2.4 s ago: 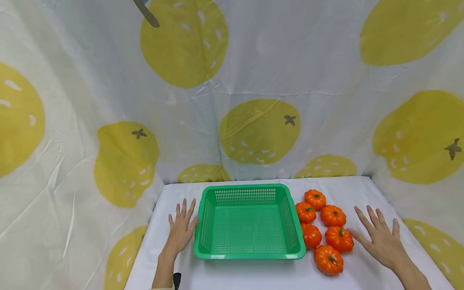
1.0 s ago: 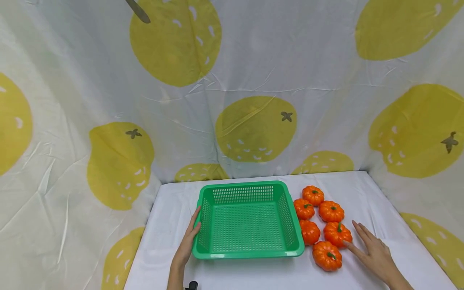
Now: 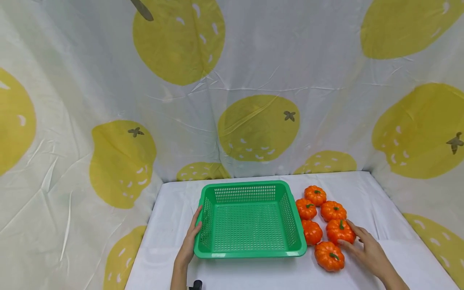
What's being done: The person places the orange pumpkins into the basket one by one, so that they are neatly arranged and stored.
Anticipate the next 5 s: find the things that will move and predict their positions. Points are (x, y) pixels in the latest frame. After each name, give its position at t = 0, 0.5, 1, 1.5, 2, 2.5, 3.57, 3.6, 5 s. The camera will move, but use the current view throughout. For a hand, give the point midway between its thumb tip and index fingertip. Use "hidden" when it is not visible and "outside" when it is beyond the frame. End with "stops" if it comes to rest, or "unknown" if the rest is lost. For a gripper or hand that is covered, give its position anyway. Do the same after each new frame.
small orange pumpkin: (340, 232) (318, 208) (276, 201) (247, 199) (230, 201) (225, 205) (224, 209) stops
right hand: (348, 232) (327, 208) (283, 199) (253, 198) (236, 199) (230, 204) (229, 207) (230, 207) (350, 213)

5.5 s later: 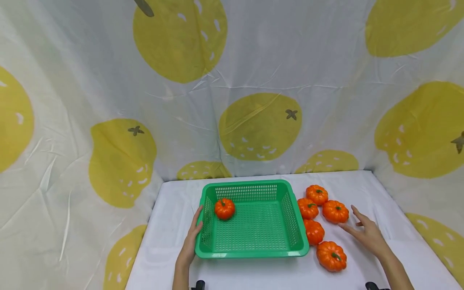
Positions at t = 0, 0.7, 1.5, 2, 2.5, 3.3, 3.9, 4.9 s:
small orange pumpkin: (336, 212) (335, 212) (325, 193) (294, 184) (264, 189) (248, 206) (246, 209) (244, 207)
right hand: (354, 216) (344, 212) (334, 193) (302, 183) (271, 187) (253, 204) (253, 206) (263, 197)

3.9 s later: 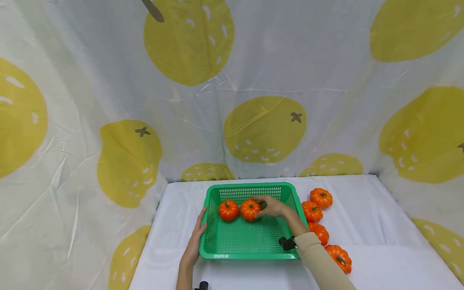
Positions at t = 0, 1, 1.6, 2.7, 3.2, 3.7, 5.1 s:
small orange pumpkin: (320, 198) (320, 198) (320, 198) (321, 197) (319, 190) (306, 183) (270, 203)
right hand: (257, 208) (267, 199) (328, 187) (325, 195) (324, 188) (312, 182) (272, 201)

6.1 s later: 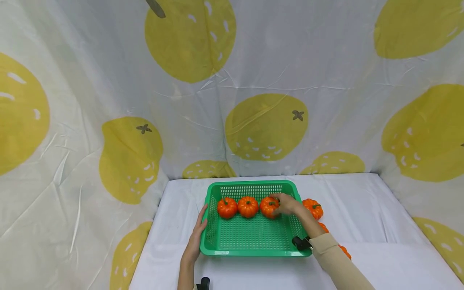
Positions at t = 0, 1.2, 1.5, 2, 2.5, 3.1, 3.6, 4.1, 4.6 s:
small orange pumpkin: (312, 209) (312, 209) (312, 209) (312, 209) (312, 208) (318, 202) (309, 190) (273, 190) (244, 210)
right hand: (276, 206) (333, 199) (328, 209) (321, 209) (319, 209) (328, 202) (318, 190) (282, 189) (250, 208)

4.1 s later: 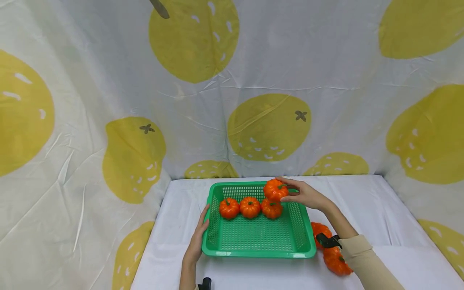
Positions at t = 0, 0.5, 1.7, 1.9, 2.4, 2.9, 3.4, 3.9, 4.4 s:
small orange pumpkin: (276, 191) (246, 210) (235, 234) (234, 233) (227, 235) stops
right hand: (284, 189) (252, 208) (241, 229) (242, 229) (236, 229) (268, 212) (321, 216) (323, 231) (326, 228)

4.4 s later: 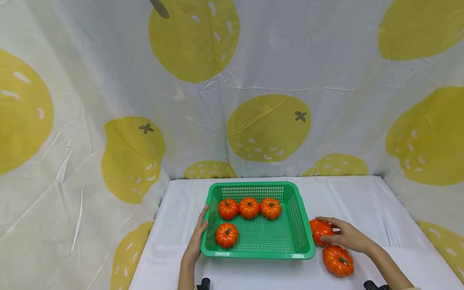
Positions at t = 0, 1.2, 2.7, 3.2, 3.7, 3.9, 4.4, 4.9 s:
small orange pumpkin: (321, 231) (324, 225) (340, 224) (344, 228) (340, 226) (332, 220) (319, 197) (288, 198)
right hand: (325, 229) (332, 225) (348, 224) (356, 228) (349, 227) (342, 220) (330, 197) (297, 198)

